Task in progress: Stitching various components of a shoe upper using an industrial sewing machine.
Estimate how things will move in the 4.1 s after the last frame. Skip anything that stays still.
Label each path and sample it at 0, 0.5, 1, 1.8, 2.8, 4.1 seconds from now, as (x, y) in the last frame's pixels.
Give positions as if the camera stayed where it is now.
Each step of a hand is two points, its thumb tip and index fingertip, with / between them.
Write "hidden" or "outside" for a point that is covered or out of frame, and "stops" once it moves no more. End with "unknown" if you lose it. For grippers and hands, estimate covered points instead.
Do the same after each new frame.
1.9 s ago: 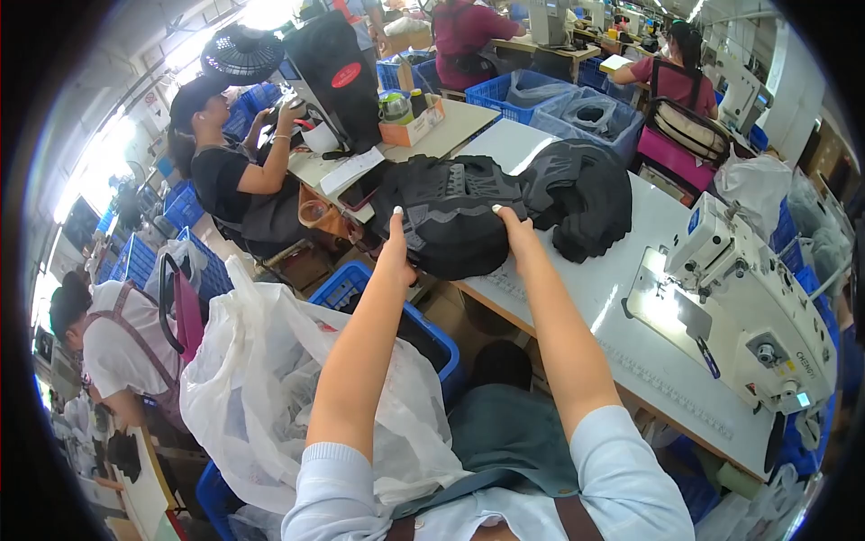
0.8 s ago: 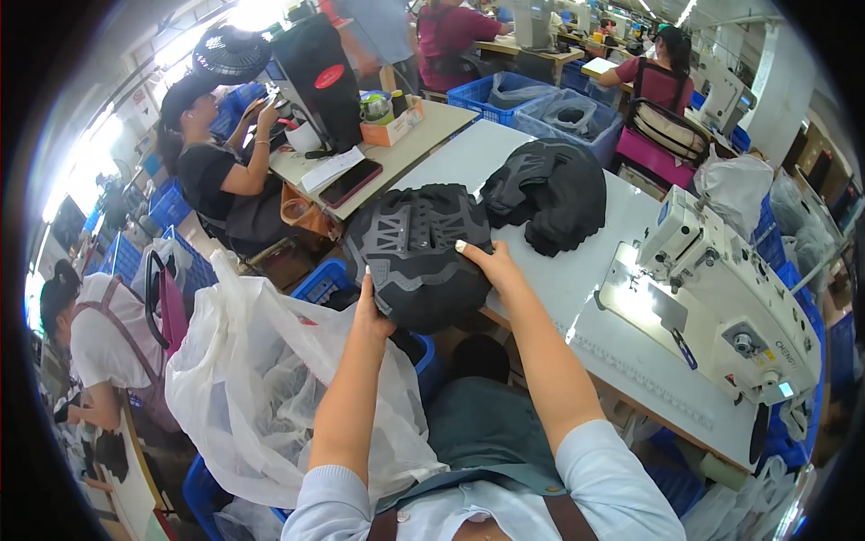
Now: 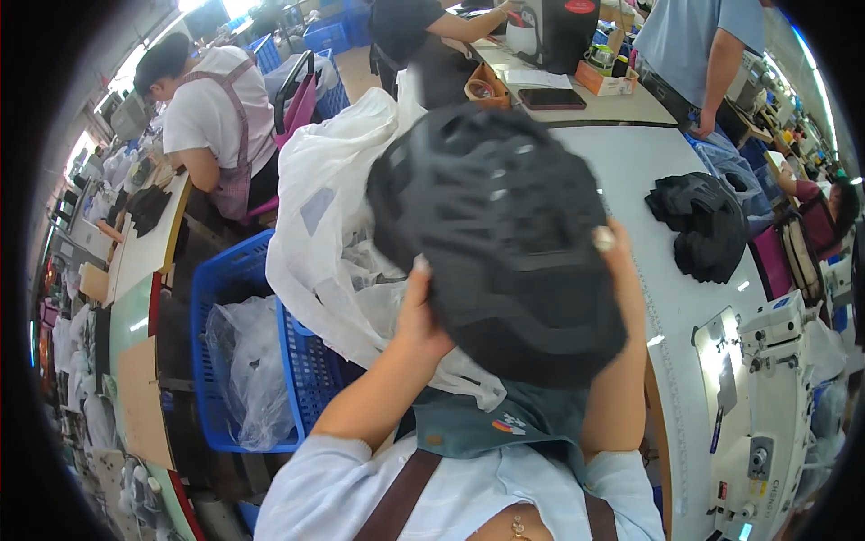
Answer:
stack of black shoe uppers: (497, 246) (357, 265) (363, 276) (406, 277) (408, 283) (411, 284)
left hand: (420, 260)/(459, 249) (331, 300)/(356, 281) (317, 299)/(343, 282) (355, 274)/(375, 269) (351, 277)/(369, 273) (352, 278)/(367, 271)
right hand: (595, 231)/(595, 215) (365, 243)/(412, 200) (413, 233)/(414, 247) (437, 253)/(455, 251) (700, 248)/(716, 243) (710, 245)/(736, 242)

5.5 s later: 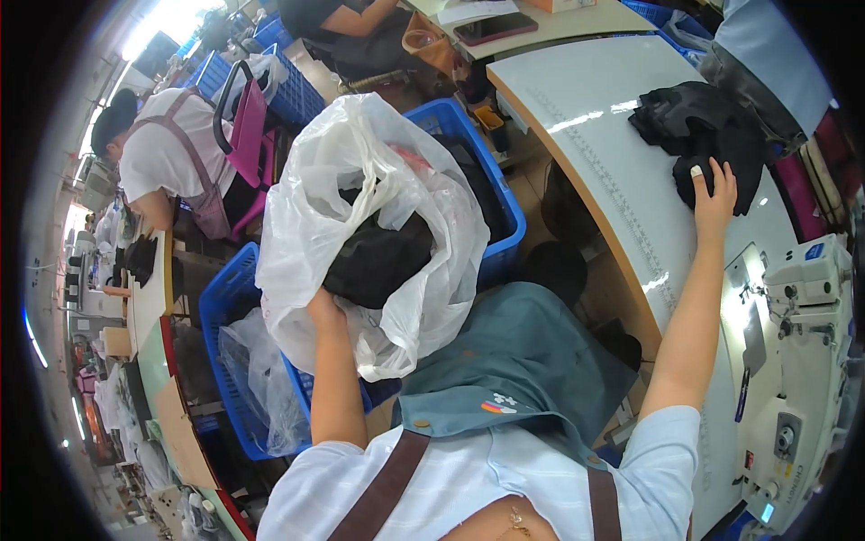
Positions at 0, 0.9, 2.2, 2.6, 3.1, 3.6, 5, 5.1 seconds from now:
stack of black shoe uppers: (376, 261) (389, 253) (382, 257) (373, 255) (374, 264) (390, 248) (383, 253) (383, 252)
left hand: (312, 266)/(316, 259) (361, 215)/(347, 196) (369, 252)/(370, 230) (358, 224)/(369, 220) (396, 284)/(426, 308) (429, 236)/(442, 232) (362, 265)/(373, 263) (356, 262)/(366, 263)
right hand: (696, 172)/(711, 159) (691, 173)/(707, 162) (706, 170)/(725, 156) (503, 219)/(494, 220) (444, 221)/(437, 228) (455, 223)/(452, 234) (418, 239)/(421, 245) (407, 234)/(413, 241)

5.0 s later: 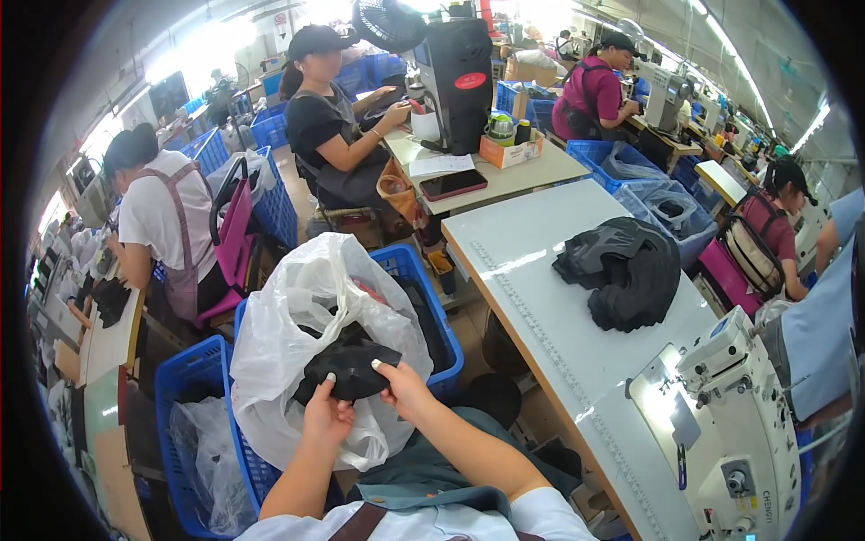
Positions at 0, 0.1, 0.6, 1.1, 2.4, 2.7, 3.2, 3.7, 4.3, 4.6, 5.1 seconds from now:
left hand: (327, 375)/(336, 375) (321, 372)/(330, 375) (323, 367)/(325, 366) (313, 377)/(307, 368) (556, 330)/(557, 314) stops
right hand: (376, 360)/(378, 366) (367, 355)/(371, 362) (369, 352)/(374, 359) (372, 352)/(373, 363) (632, 310)/(646, 297) unknown

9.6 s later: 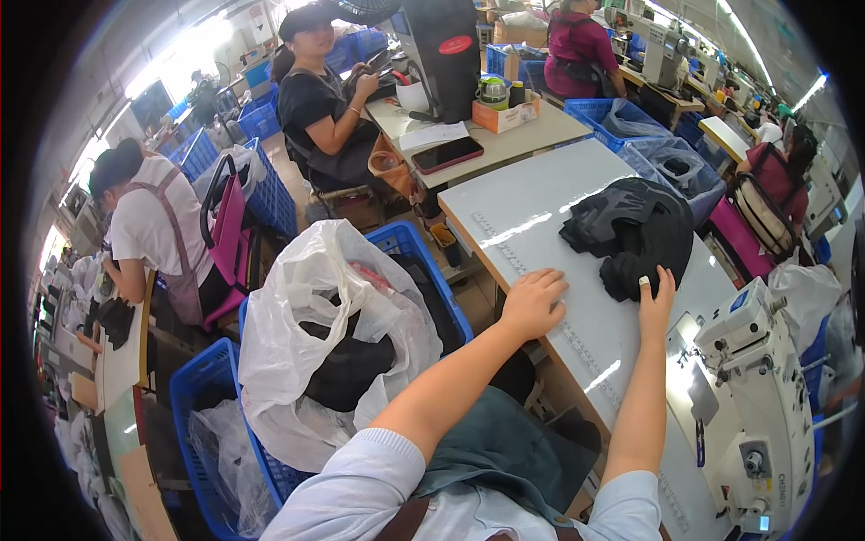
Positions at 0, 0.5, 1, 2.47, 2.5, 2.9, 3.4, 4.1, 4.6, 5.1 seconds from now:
right hand: (647, 280)/(660, 267) (645, 280)/(658, 266) (645, 281)/(658, 266) (637, 275)/(655, 264) (638, 275)/(655, 263) (646, 285)/(660, 271) (648, 283)/(660, 268) (638, 285)/(655, 272) (637, 286)/(654, 273) (640, 354)/(650, 335)

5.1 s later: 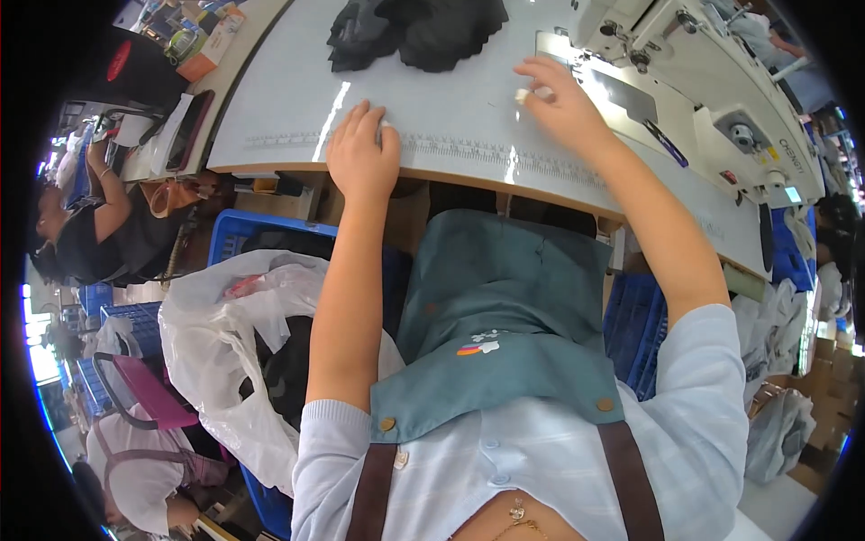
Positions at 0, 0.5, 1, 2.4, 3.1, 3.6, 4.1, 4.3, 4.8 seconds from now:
stack of black shoe uppers: (419, 27) (419, 27) (419, 27) (419, 27) (419, 27) (419, 27) (425, 13) (427, 11) outside
left hand: (383, 127)/(379, 113) (375, 126)/(371, 111) (393, 121)/(387, 109) (390, 132)/(390, 122) (388, 131)/(388, 121) (383, 128)/(386, 121) (373, 5)/(343, 16) (378, 2)/(347, 14) outside
right hand: (524, 98)/(518, 73) (554, 104)/(547, 91) (556, 92)/(547, 82) (519, 94)/(526, 102) (519, 93)/(525, 100) (516, 98)/(523, 102) (509, 104)/(514, 110) stops

